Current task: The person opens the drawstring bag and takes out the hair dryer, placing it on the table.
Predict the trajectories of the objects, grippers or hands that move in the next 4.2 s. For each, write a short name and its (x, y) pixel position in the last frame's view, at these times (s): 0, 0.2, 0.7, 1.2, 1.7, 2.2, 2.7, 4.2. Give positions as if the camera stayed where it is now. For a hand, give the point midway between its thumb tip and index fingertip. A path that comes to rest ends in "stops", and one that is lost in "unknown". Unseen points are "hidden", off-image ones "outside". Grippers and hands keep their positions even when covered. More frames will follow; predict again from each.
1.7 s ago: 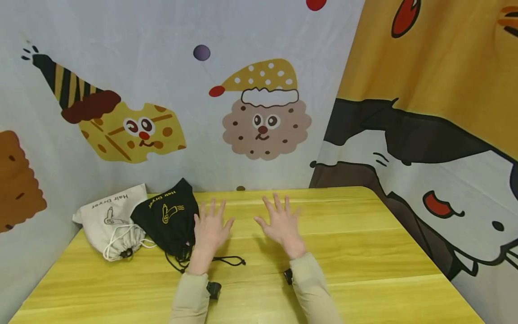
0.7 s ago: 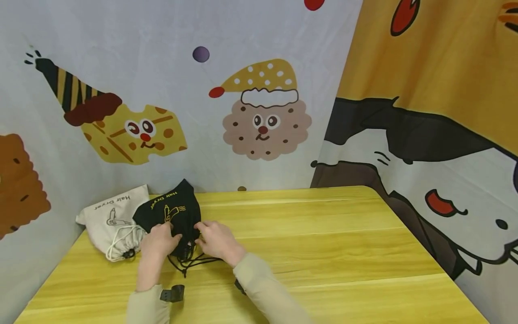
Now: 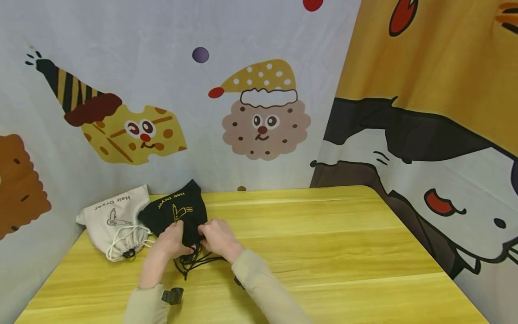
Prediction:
black drawstring bag: (177, 214) (183, 214) (203, 212) (223, 210) (236, 209) (246, 210) stops
left hand: (187, 237) (194, 239) (211, 242) (231, 240) (244, 239) (253, 240) (253, 245) (239, 245)
right hand: (202, 240) (206, 242) (225, 242) (244, 242) (256, 242) (267, 241) (266, 240) (275, 238)

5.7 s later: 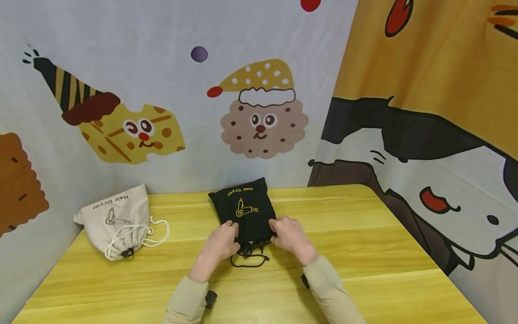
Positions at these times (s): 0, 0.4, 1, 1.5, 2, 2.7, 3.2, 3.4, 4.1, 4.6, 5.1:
left hand: (235, 242) (235, 242) (232, 241) (233, 242) (237, 245) (241, 250) (234, 242) (233, 242) (231, 242) (229, 243) (225, 245)
right hand: (277, 236) (275, 236) (278, 234) (273, 238) (266, 241) (270, 245) (277, 236) (280, 234) (282, 233) (288, 231) (291, 230)

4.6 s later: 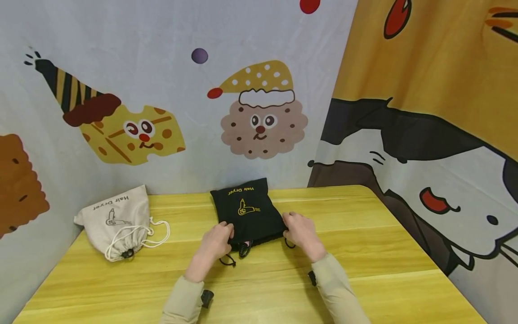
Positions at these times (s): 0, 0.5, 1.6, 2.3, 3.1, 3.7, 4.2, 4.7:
black drawstring bag: (248, 212) (248, 213) (246, 211) (247, 211) (247, 211) (246, 211) (247, 216) (249, 223)
pink hair dryer: (245, 247) (245, 247) (245, 247) (243, 251) (245, 250) (250, 249) (263, 242) (280, 244)
left hand: (229, 244) (225, 245) (232, 238) (232, 241) (232, 241) (233, 241) (240, 242) (212, 225)
right hand: (288, 231) (291, 231) (256, 240) (247, 233) (250, 228) (254, 228) (263, 240) (277, 241)

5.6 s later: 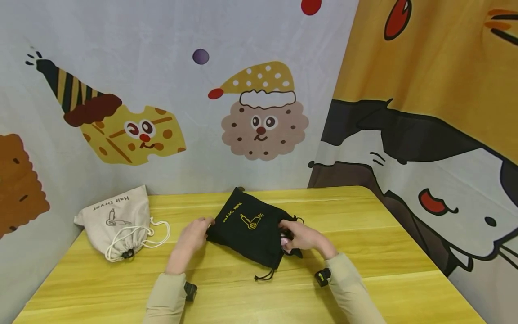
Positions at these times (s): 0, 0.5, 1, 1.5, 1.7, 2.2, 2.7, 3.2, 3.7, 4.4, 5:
pink hair dryer: (287, 242) (291, 240) (294, 239) (296, 238) (297, 238) (296, 237) (293, 236) (293, 235) (289, 233) stops
left hand: (210, 231) (208, 232) (207, 236) (206, 242) (204, 245) (206, 246) (235, 206) (245, 203) (238, 207) (229, 207) (234, 211)
right hand: (282, 241) (289, 240) (296, 240) (302, 240) (304, 240) (305, 240) (296, 243) (297, 243) (298, 239) (302, 239) (303, 240)

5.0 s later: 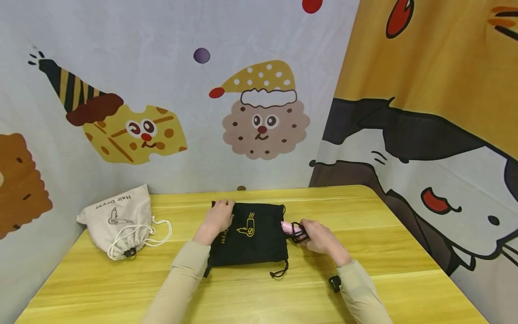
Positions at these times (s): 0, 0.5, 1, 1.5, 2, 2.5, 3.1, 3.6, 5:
black drawstring bag: (246, 234) (250, 222) (249, 222) (249, 222) (251, 223) (251, 223) (251, 224) (249, 228) (248, 241)
left hand: (235, 210) (244, 233) unknown
right hand: (305, 239) (308, 238) (307, 237) (308, 238) (312, 238) (314, 238) (317, 238) stops

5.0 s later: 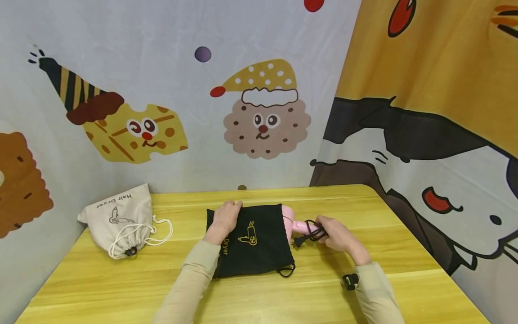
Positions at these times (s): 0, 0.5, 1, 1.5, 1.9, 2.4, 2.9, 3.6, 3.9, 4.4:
black drawstring bag: (248, 240) (250, 241) (250, 240) (249, 237) (249, 233) (254, 231) (257, 231) (262, 232) stops
pink hair dryer: (297, 225) (301, 218) (303, 215) (312, 209) (326, 204) (345, 204) (349, 204) stops
left hand: (238, 211) (239, 213) (251, 243) (255, 254) (251, 249) (250, 243) (251, 243) (253, 245) (248, 235) (178, 210)
right hand: (320, 235) (331, 231) (335, 229) (341, 227) (349, 226) (364, 224) (368, 227) (360, 224) (307, 222) (270, 251)

